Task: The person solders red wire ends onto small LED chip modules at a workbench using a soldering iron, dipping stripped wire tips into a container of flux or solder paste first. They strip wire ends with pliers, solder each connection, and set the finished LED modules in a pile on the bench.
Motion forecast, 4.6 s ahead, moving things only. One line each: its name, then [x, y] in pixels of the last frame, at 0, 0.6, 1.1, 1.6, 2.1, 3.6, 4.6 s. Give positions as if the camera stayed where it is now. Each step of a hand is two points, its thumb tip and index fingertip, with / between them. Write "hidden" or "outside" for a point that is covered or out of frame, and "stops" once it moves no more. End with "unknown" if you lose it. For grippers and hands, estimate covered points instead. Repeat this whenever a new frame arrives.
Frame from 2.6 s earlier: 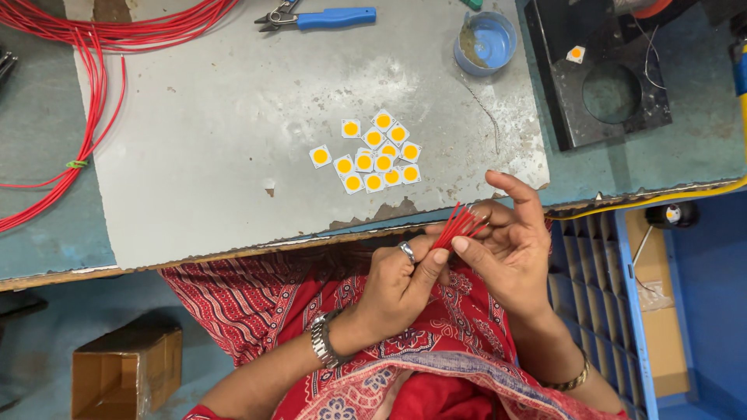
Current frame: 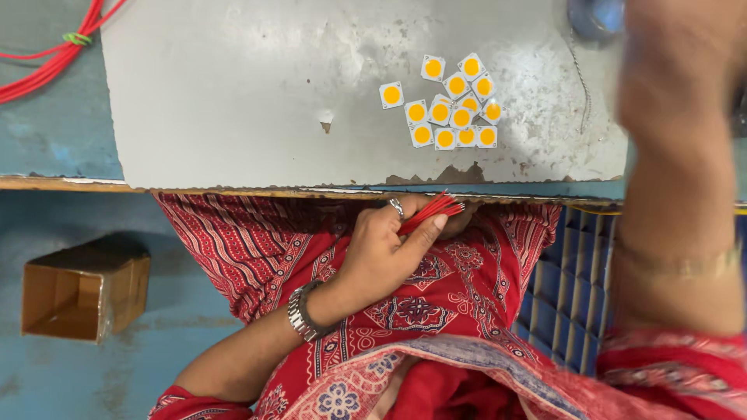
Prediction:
bunch of short red wires: [430, 212] [432, 223] [422, 224] [420, 224] [419, 223] [419, 229] [421, 230]
left hand: [443, 217]/[444, 207] [448, 232]/[455, 228] [442, 234]/[447, 237] [440, 234]/[444, 235] [440, 231]/[445, 229] [441, 238]/[444, 244] [442, 240]/[445, 242]
right hand: outside/[596, 5] [474, 285]/[462, 250] [460, 281]/[447, 249] [460, 279]/[448, 247] [458, 276]/[448, 245] [457, 281]/[451, 260] [462, 281]/[450, 261]

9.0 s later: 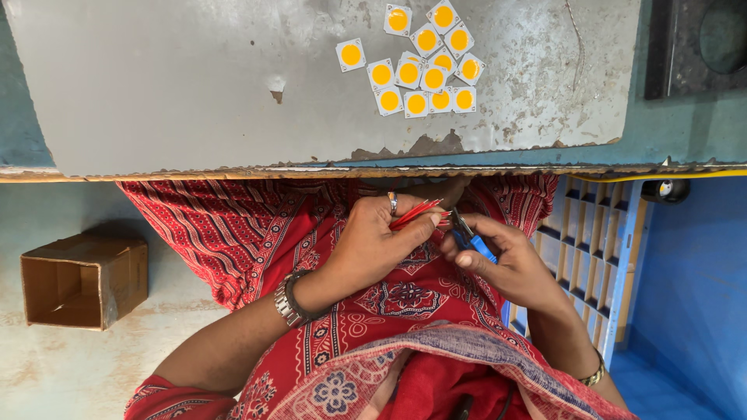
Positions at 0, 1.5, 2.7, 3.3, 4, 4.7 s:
bunch of short red wires: [416, 212] [426, 211] [424, 219] [426, 220] [426, 221] [432, 211]
left hand: [430, 221]/[437, 216] [431, 215]/[429, 210] [428, 224]/[438, 201] [432, 223]/[437, 200] [431, 223]/[438, 201] [435, 213]/[431, 202]

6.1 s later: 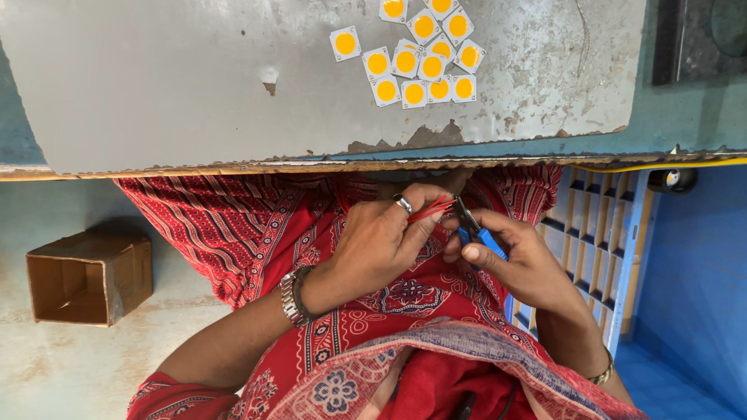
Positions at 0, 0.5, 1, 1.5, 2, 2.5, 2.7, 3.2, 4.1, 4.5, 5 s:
blue-handled pliers: [473, 231] [473, 231] [474, 230] [479, 232] [472, 234] [472, 236] [472, 236] [477, 236] [504, 238] [511, 229] [620, 148]
left hand: [435, 213]/[441, 191] [435, 213]/[443, 189] [436, 215]/[443, 191] [435, 213]/[437, 193] [433, 208]/[434, 201] [434, 211]/[437, 199] [435, 212]/[439, 198] [433, 214]/[438, 201] [429, 208]/[442, 203] [416, 206]/[436, 194] [429, 218]/[436, 231]
right hand: [464, 252]/[448, 225] [459, 252]/[448, 224] [459, 246]/[451, 230] [469, 250]/[455, 231] [461, 253]/[445, 228] [458, 256]/[447, 230] [458, 256]/[447, 230] [459, 255]/[452, 237] [526, 240]/[495, 198] [531, 217]/[498, 194] [649, 128]/[586, 141]

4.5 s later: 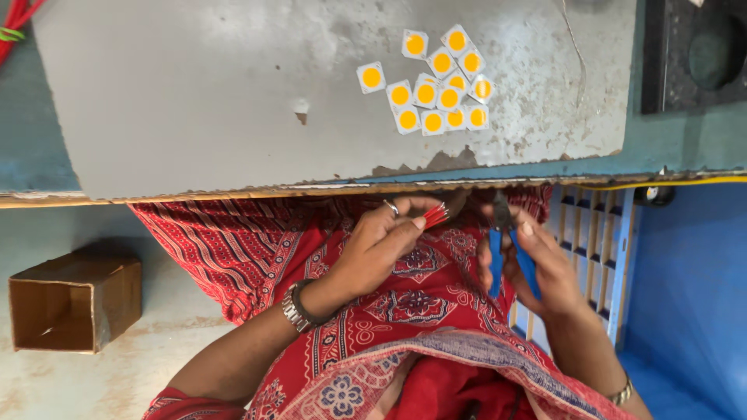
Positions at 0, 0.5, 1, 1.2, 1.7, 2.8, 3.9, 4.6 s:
bunch of short red wires: [432, 217] [443, 224] [439, 232] [468, 229] [453, 201] [451, 202] [455, 216] [451, 209]
blue-handled pliers: [507, 243] [613, 170] outside outside stops
left hand: [421, 221]/[439, 210] [433, 233]/[438, 246] [435, 245]/[442, 256] [460, 240]/[472, 237] [442, 217]/[442, 231] [443, 220]/[451, 217] [446, 230]/[453, 222] [444, 223]/[451, 218]
right hand: [528, 231]/[495, 209] [643, 153]/[585, 162] outside [547, 208]/[537, 205] [454, 203]/[441, 196] [459, 208]/[442, 193] [457, 228]/[451, 208] [459, 210]/[448, 205]

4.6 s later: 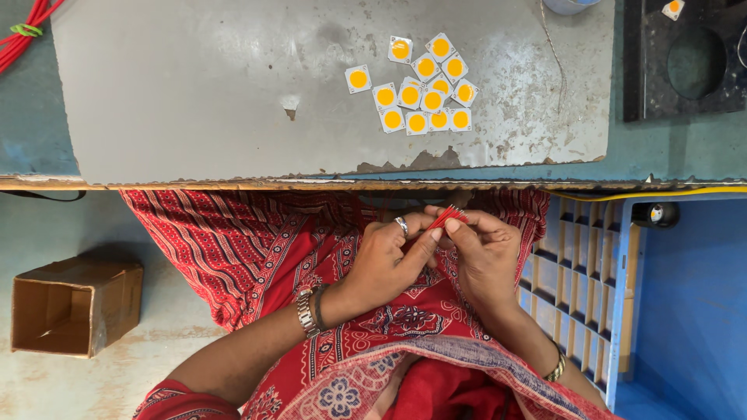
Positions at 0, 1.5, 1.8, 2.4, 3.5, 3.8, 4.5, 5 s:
bunch of short red wires: [446, 219] [490, 269] [522, 262] [538, 244] [480, 219] [411, 203] [424, 210] [444, 228]
small blue flux container: [570, 5] [570, 5] [570, 5] [570, 5] [570, 5] [570, 5] [542, 196] [500, 224]
left hand: [437, 232]/[445, 228] [489, 281]/[491, 258] [512, 280]/[515, 264] [529, 265]/[518, 264] [466, 232]/[471, 232] [402, 215]/[413, 227] [417, 219]/[422, 234] [433, 233]/[429, 247]
right hand: [454, 221]/[444, 216] [496, 273]/[513, 273] [538, 260]/[553, 251] [555, 240]/[565, 230] [554, 168]/[609, 112] [541, 16]/outside [501, 226]/[631, 164] [470, 243]/[597, 221]

